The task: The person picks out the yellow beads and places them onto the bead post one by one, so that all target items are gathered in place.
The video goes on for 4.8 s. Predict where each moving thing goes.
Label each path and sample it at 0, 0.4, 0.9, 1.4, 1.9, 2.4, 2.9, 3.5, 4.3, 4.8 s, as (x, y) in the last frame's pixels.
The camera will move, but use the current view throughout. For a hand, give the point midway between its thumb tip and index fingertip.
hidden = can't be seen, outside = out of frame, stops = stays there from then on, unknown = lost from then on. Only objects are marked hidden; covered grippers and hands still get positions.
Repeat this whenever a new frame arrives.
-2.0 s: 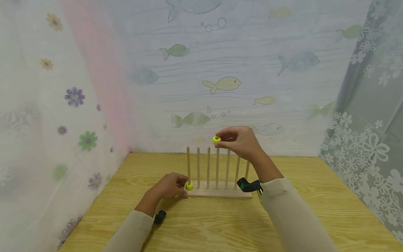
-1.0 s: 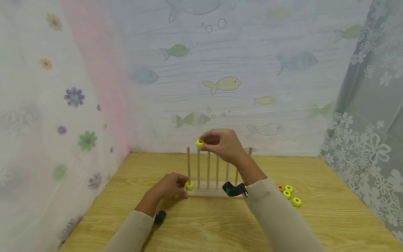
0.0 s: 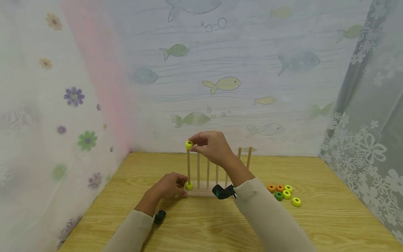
yellow bead: (189, 145) (189, 145) (188, 147) (188, 147) (188, 178) stops
right hand: (188, 146) (187, 146) (186, 148) (187, 148) (187, 148) (188, 146) (196, 148) (207, 151) (222, 160) (238, 165)

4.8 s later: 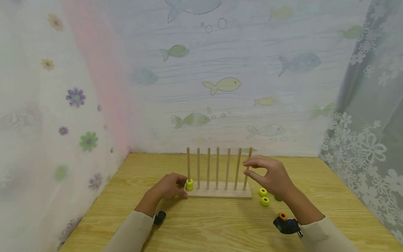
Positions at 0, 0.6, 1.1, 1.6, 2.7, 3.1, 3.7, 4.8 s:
yellow bead: (290, 190) (290, 190) (290, 190) (290, 190) (290, 190) (290, 190) (286, 188) (283, 182)
right hand: (242, 170) (259, 173) (272, 175) (285, 178) (286, 188) (282, 186) (283, 186) (280, 178)

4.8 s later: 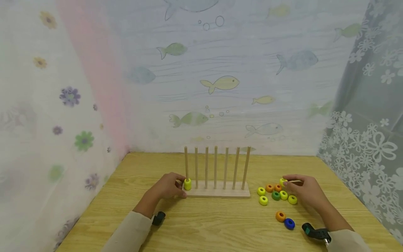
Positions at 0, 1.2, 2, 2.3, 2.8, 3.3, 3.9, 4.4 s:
yellow bead: (283, 182) (271, 164) (267, 155) (265, 151) (262, 146) (258, 142) (250, 138) (241, 137)
right hand: (280, 179) (269, 164) (266, 155) (264, 151) (261, 146) (257, 142) (248, 139) (239, 137)

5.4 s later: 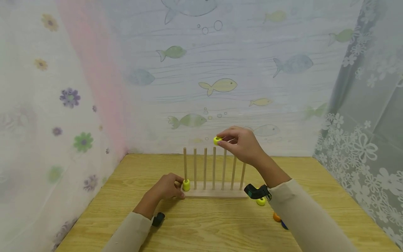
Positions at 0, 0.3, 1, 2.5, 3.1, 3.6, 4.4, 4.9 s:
yellow bead: (217, 141) (212, 141) (201, 143) (187, 144) stops
right hand: (215, 141) (210, 141) (200, 143) (186, 144) stops

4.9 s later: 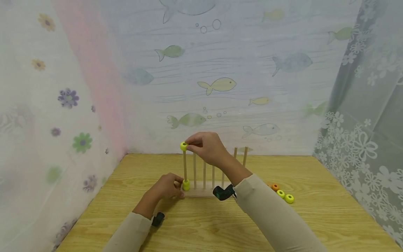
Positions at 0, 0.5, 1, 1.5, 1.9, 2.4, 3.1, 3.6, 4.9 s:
yellow bead: (184, 146) (184, 146) (183, 147) (186, 179) stops
right hand: (184, 146) (184, 147) (183, 147) (184, 147) (185, 146) (190, 145) (198, 149) (206, 150) (233, 158)

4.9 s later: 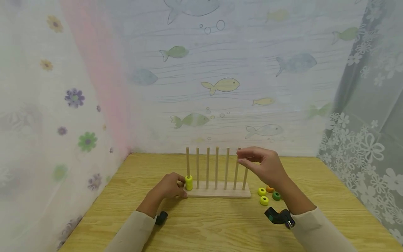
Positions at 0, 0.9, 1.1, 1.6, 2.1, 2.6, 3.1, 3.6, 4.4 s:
right hand: (236, 159) (254, 170) (258, 170) (270, 173) (274, 180) (279, 185) (280, 189) stops

